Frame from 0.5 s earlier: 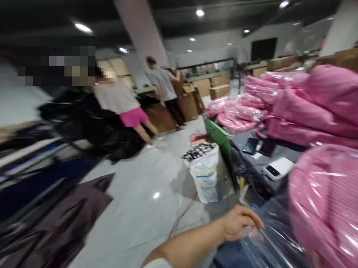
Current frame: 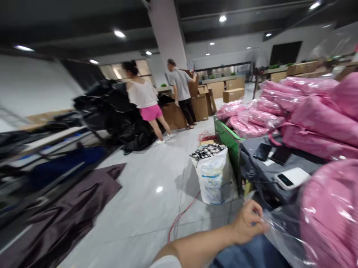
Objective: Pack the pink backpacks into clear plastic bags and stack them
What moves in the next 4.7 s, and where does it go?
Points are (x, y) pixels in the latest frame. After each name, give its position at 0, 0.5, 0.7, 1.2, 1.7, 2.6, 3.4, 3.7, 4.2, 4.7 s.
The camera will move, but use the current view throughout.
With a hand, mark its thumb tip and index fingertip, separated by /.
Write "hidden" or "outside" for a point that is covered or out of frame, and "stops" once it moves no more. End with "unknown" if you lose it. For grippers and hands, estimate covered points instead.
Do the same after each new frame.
pink backpack: (336, 216) (336, 216) (336, 216) hidden hidden outside outside outside outside outside
clear plastic bag: (327, 223) outside outside outside outside outside outside outside outside outside
left hand: (269, 227)/(268, 232) (267, 213)/(268, 220) (272, 211)/(274, 206) outside outside outside outside outside outside outside

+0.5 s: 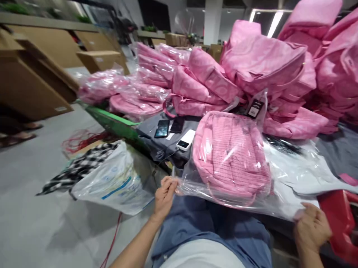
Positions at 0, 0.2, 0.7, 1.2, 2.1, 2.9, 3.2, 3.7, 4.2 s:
pink backpack: (231, 156) (231, 156) (230, 156) (233, 156) (226, 153) (226, 154) (227, 154) (227, 154) (224, 152)
clear plastic bag: (229, 164) (230, 164) (229, 163) (235, 162) (228, 155) (229, 158) (230, 159) (228, 156) (225, 154)
strip of clear tape: hidden hidden hidden hidden outside (343, 249) (328, 243) (240, 182) (239, 175)
left hand: (175, 181)/(180, 183) (179, 176)/(181, 170) (229, 205)/(222, 198) (224, 193)/(222, 197) (221, 183)/(214, 185) stops
right hand: (308, 202)/(301, 204) (309, 202)/(301, 205) (319, 207)/(305, 206) (321, 208)/(306, 208) outside unknown

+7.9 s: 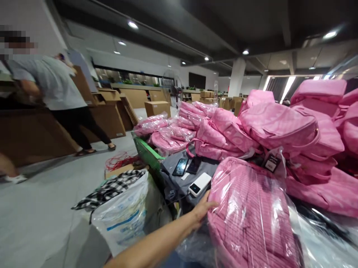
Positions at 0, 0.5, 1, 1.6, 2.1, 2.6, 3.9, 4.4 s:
pink backpack: (252, 220) (252, 178) (163, 128) stops
clear plastic bag: (252, 220) (251, 177) (164, 128) stops
pink backpack: (279, 128) (279, 128) (279, 128) (278, 127) (267, 166) (249, 233) (245, 221) (250, 219)
left hand: (219, 206)/(218, 191) (191, 225)/(187, 190) (188, 161)/(191, 159) (216, 206)/(219, 191) (237, 190)/(241, 194) (218, 189)/(217, 185) (248, 168)/(245, 172) (290, 188)/(285, 189)

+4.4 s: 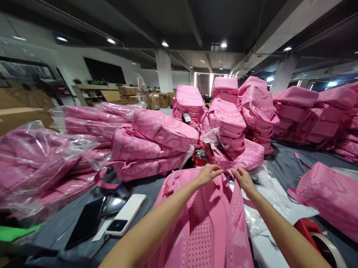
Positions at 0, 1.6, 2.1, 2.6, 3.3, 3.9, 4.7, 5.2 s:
pink backpack: (200, 223) (192, 245) (188, 222) (189, 240) (185, 224) (192, 223) (192, 228) (189, 220)
right hand: (230, 169)/(233, 177) (207, 173)/(212, 174) (205, 176)/(205, 168) (206, 187)/(204, 180) (205, 182)/(204, 179) (208, 187)/(208, 190) (218, 177)/(211, 169) (209, 174)/(209, 171)

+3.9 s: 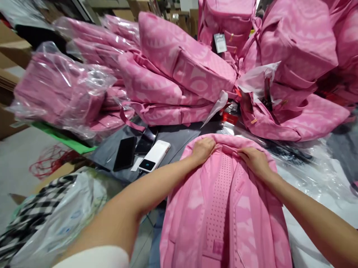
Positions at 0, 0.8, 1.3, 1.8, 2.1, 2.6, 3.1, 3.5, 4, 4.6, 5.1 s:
pink backpack: (225, 207) (223, 190) (222, 184) (228, 187) (225, 186) (217, 189) (215, 178) (217, 169) (217, 180) (211, 206) (216, 190)
clear plastic bag: hidden hidden hidden hidden hidden (295, 176) (295, 176) (295, 176) (295, 176) (295, 176) (307, 180)
left hand: (216, 147)/(213, 150) (244, 173)/(239, 151) (239, 168)/(239, 151) (237, 168)/(237, 150) (235, 169)/(235, 151) (225, 145)/(225, 135) (226, 154)/(224, 156) (227, 191)/(224, 193) (219, 185)/(218, 182) (220, 231)/(218, 194) (221, 185)/(217, 162)
right hand: (239, 153)/(237, 154) (254, 143)/(246, 132) (242, 137)/(243, 134) (199, 137)/(198, 133) (201, 139)/(195, 134) (203, 145)/(199, 135) (223, 166)/(223, 153) (225, 164)/(224, 154) (207, 226)/(205, 221) (223, 168)/(220, 156) (264, 155)/(258, 151)

